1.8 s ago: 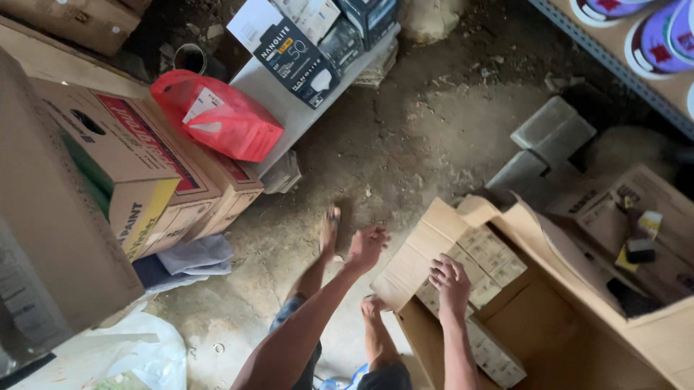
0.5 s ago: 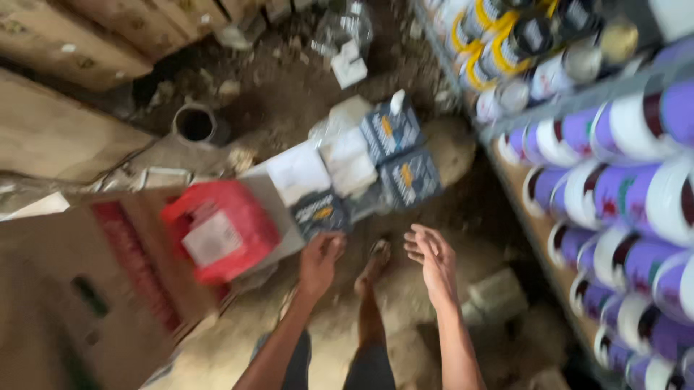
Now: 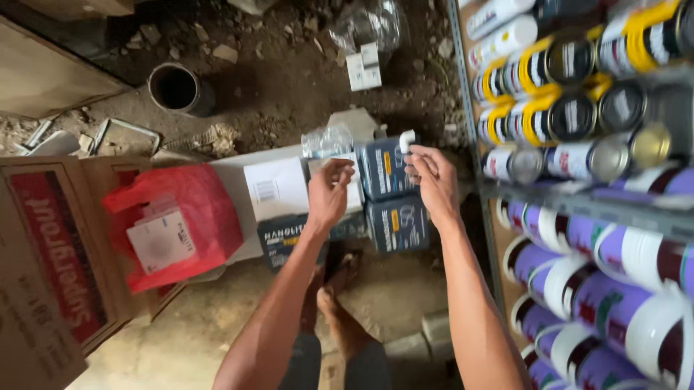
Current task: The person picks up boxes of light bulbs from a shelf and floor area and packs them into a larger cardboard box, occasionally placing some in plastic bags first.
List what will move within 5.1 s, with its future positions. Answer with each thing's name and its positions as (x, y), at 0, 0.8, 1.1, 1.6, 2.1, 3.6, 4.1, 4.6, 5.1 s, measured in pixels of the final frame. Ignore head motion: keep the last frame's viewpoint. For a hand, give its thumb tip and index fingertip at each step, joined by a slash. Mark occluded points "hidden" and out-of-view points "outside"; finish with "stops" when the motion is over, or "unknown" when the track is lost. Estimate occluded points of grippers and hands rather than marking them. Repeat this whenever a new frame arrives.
white bulb boxes in clear plastic wrap: (364, 68) (364, 68) (364, 68) (358, 74) (361, 70) (388, 282) outside outside outside
left hand: (348, 174)/(353, 171) (344, 102)/(347, 103) (347, 109)/(341, 106) (346, 113)/(340, 110) (342, 117)/(337, 114) (381, 252)/(395, 242) (377, 387)/(387, 376) outside outside
right hand: (416, 161)/(413, 153) (386, 104)/(382, 64) (375, 101)/(359, 64) (374, 101)/(349, 75) (377, 96)/(352, 73) (421, 296)/(377, 336) outside outside outside

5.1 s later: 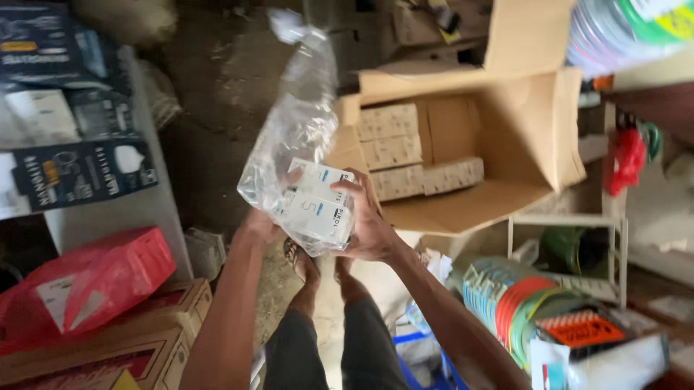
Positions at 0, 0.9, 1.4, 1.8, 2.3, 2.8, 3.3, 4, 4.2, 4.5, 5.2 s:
white bulb boxes in clear plastic wrap: (318, 204) (438, 207) (484, 184) (479, 179) (485, 172) (454, 183) (445, 193) stops
left hand: (299, 184)/(313, 181) (424, 206)/(418, 194) (525, 183)/(486, 164) (508, 163)/(486, 155) (486, 178)/(490, 157) (465, 195)/(470, 182) (467, 190)/(443, 173) (460, 197)/(462, 172) (464, 198)/(459, 182) (457, 197)/(462, 182) (462, 198)/(450, 169)
right hand: (325, 257)/(332, 191) (485, 237)/(482, 192) (515, 212)/(518, 172) (496, 204)/(510, 166) (503, 187)/(520, 146) (483, 183)/(483, 171) (473, 189)/(470, 189) (477, 184)/(489, 165) (476, 178)/(478, 170) (479, 190)/(487, 172) (484, 193)/(490, 171)

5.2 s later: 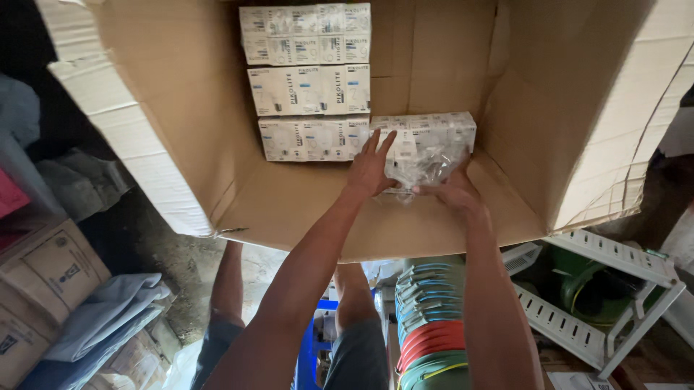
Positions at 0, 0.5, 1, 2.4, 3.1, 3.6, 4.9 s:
left hand: (399, 188)/(395, 136) (330, 193)/(329, 164) (214, 272)/(213, 256) (93, 267)/(76, 251) (47, 223)/(39, 219) (42, 224)/(46, 218) outside
right hand: (417, 197)/(454, 158) (412, 185)/(505, 165) (258, 231)/(304, 203) outside outside outside outside

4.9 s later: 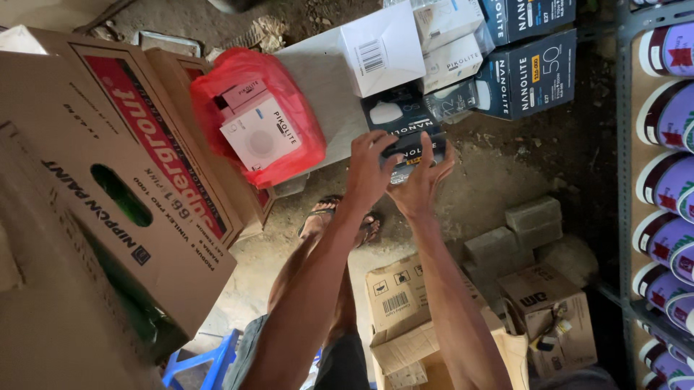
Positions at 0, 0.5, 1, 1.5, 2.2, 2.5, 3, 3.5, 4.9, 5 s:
dark blue Nanolite bulb box: (403, 132) (406, 133) (405, 129) (407, 133) (409, 183) (431, 267) (460, 344) outside outside outside
left hand: (402, 159)/(398, 142) (401, 157)/(400, 144) (399, 151)/(396, 137) (402, 136)/(401, 136) (333, 194)/(328, 184) (348, 246)/(351, 244) (441, 290)/(444, 278) (472, 361)/(453, 353) outside outside
right hand: (388, 179)/(423, 142) (387, 179)/(419, 141) (388, 177)/(416, 136) (385, 169)/(415, 125) (388, 227)/(435, 182) (413, 310)/(477, 283) outside outside outside outside

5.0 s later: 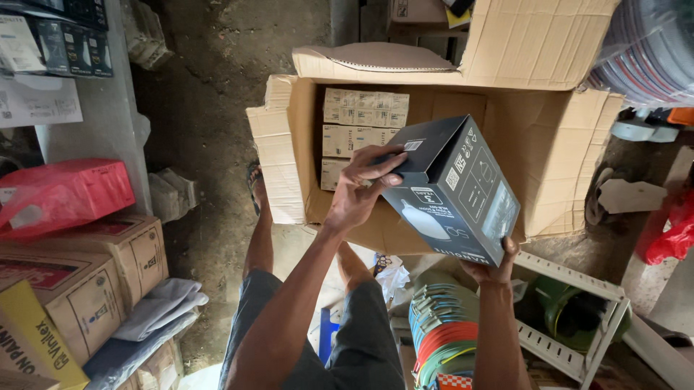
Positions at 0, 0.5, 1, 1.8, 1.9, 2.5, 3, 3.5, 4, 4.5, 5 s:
dark blue Nanolite bulb box: (451, 188) (443, 192) (430, 195) (427, 203) (428, 203) (418, 205) (408, 195) (439, 175) (482, 138) (489, 122) (488, 132)
left hand: (401, 184)/(404, 159) (402, 188)/(401, 159) (387, 183)/(385, 154) (393, 190)/(387, 168) (392, 190)/(386, 167) (389, 200)/(388, 173) (370, 174)/(366, 170) (399, 157)/(397, 158) (388, 169)/(378, 167) (360, 185)/(359, 181) (354, 185)/(352, 183)
right hand: (512, 239)/(471, 221) (506, 244)/(462, 226) (497, 250)/(448, 234) (491, 260)/(445, 242) (490, 260)/(445, 240) (480, 259)/(438, 250) (454, 238)/(462, 212) (471, 203)/(519, 177) (483, 149)/(537, 135) (472, 125)/(522, 106) (473, 124)/(511, 108)

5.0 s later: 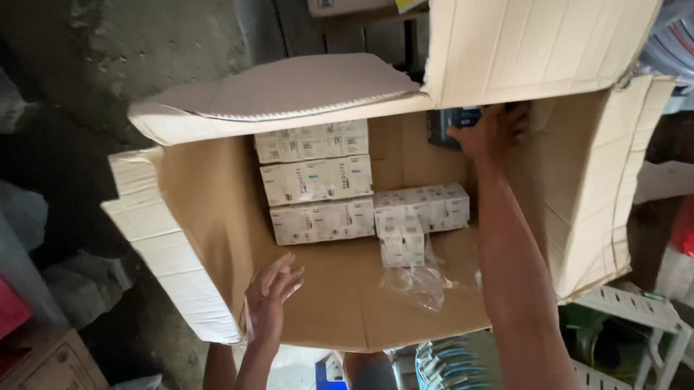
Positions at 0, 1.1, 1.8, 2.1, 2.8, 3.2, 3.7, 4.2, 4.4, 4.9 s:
dark blue Nanolite bulb box: (468, 126) (467, 114) (466, 105) stops
left hand: (286, 270)/(289, 257) (285, 280)/(292, 268) (297, 323)/(295, 309) (169, 363)/(180, 358) (90, 357)/(94, 346) (80, 387)/(84, 388) (54, 349)/(57, 347) (96, 340)/(103, 336) (90, 345)/(97, 339) (109, 335)/(111, 327)
right hand: (447, 132)/(497, 102) (442, 148)/(486, 111) (400, 243)/(430, 214) (309, 264)/(327, 238) outside outside outside outside outside outside

